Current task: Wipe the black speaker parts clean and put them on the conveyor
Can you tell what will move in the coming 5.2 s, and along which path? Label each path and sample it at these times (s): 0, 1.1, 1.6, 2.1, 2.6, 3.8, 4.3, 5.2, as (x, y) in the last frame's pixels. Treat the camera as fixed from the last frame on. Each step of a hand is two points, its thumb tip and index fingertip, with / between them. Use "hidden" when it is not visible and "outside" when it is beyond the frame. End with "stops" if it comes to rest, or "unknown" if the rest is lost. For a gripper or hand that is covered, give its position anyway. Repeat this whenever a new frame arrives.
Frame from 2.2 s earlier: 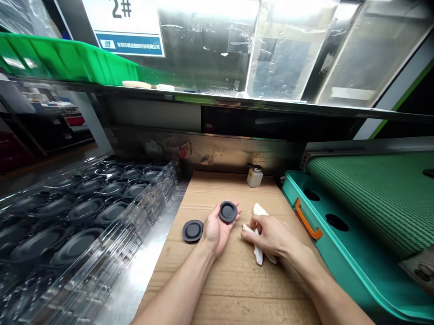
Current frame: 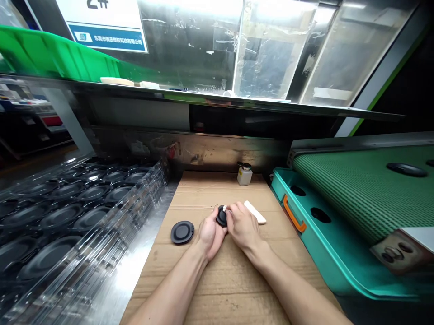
white wiping cloth: (224, 209) (232, 205) (231, 205) (227, 207) (232, 210) (249, 245) stops
cream half-round sponge: (255, 212) (255, 212) (255, 212) (255, 212) (255, 212) (248, 206) (251, 209) (256, 208)
left hand: (220, 208)/(228, 207) (226, 209)/(233, 207) (221, 207)/(229, 206) (221, 207)/(228, 206) (222, 208)/(227, 208) (212, 205)/(221, 204) stops
right hand: (228, 216)/(225, 217) (234, 210)/(230, 210) (234, 212)/(230, 212) (228, 214)/(225, 215) (233, 216)/(232, 219) (247, 212)/(249, 200) (253, 211)/(252, 204) (255, 209)/(257, 204)

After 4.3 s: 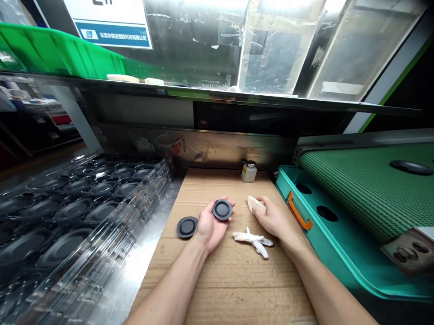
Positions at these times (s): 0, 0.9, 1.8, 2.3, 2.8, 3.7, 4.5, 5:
cream half-round sponge: (256, 205) (260, 204) (233, 200) (228, 206) (224, 212) (241, 202) (228, 224) (240, 218)
right hand: (257, 207)/(256, 200) (259, 205)/(262, 200) (228, 212)/(230, 203) (229, 211)/(230, 202) (225, 211)/(232, 200) (238, 206)/(240, 195) (233, 216)/(232, 218) (236, 213)/(234, 215)

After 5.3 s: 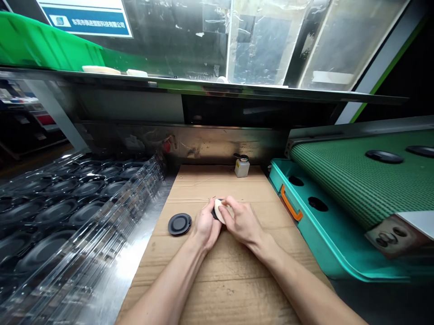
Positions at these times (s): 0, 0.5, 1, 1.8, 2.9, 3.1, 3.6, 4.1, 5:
black oval speaker part: (215, 211) (217, 206) (220, 209) (221, 209) (231, 215) (230, 215) (222, 215) (224, 216) (178, 221)
cream half-round sponge: (220, 210) (217, 208) (246, 192) (245, 195) (245, 196) (245, 197) (240, 197) (243, 199) (242, 201)
left hand: (215, 199)/(222, 197) (215, 199)/(222, 198) (213, 199)/(222, 198) (214, 201)/(223, 196) (244, 224)/(228, 190) (240, 214)/(231, 198) (211, 197)/(226, 205) (225, 208)/(226, 205) (187, 217)/(184, 213)
right hand: (226, 207)/(224, 206) (223, 205)/(224, 205) (249, 191)/(250, 188) (248, 194)/(249, 191) (248, 195)/(248, 193) (248, 195)/(248, 193) (242, 195)/(241, 194) (246, 195)/(247, 196) (245, 198)/(245, 197)

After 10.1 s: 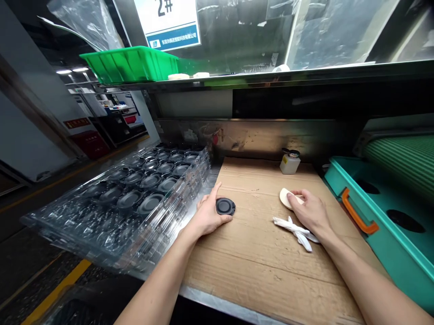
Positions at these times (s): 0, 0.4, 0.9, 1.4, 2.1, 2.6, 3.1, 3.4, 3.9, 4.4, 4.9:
black oval speaker part: (224, 206) (244, 194) (253, 201) (254, 203) (252, 205) (235, 200) stops
black oval speaker part: (227, 209) (245, 197) (250, 205) (252, 207) (252, 210) (235, 204) hidden hidden hidden hidden hidden
black oval speaker part: outside outside outside outside outside outside outside outside (285, 180) (266, 197) (265, 200)
cream half-round sponge: (288, 199) (288, 196) (288, 196) (287, 196) (287, 196) (287, 194) (293, 188) (294, 189) (295, 189) (274, 193) (269, 191)
left hand: (231, 218)/(221, 183) (251, 204)/(234, 173) (260, 212)/(241, 179) (259, 214)/(244, 180) (262, 217)/(245, 183) (241, 208)/(233, 181) (360, 164)/(341, 146) outside (301, 176)/(299, 171) (265, 183)/(275, 184) (260, 186)/(274, 187)
right hand: (291, 195)/(292, 194) (291, 193)/(291, 193) (291, 193)/(291, 193) (290, 193)/(291, 193) (290, 193)/(291, 192) (290, 191)/(289, 190) (299, 190)/(295, 188) unknown

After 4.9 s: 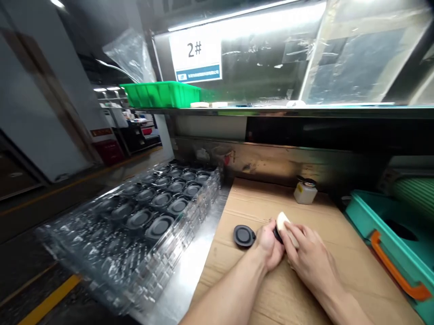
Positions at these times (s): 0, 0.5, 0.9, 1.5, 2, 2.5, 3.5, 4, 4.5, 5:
black oval speaker part: (278, 234) (279, 233) (279, 227) (280, 229) (280, 233) (282, 230) stops
white wiping cloth: (308, 269) (308, 269) (308, 269) (308, 269) (308, 269) (308, 269) (308, 269) (304, 262) (312, 178) (307, 185)
cream half-round sponge: (284, 225) (283, 226) (285, 218) (301, 228) (289, 231) (299, 221) (310, 228) (311, 234) stops
left hand: (273, 218)/(290, 221) (270, 220)/(287, 221) (274, 217)/(289, 220) (272, 216)/(283, 219) (278, 217)/(287, 218) (274, 216)/(286, 218) (273, 218)/(287, 220) (272, 215)/(283, 217) stops
right hand: (282, 236)/(282, 223) (281, 241)/(281, 226) (284, 235)/(284, 224) (298, 232)/(300, 219) (289, 230)/(288, 218) (300, 224)/(301, 213) (312, 228)/(311, 222) (307, 262)/(306, 259) (318, 179)/(312, 177) (312, 191)/(307, 187)

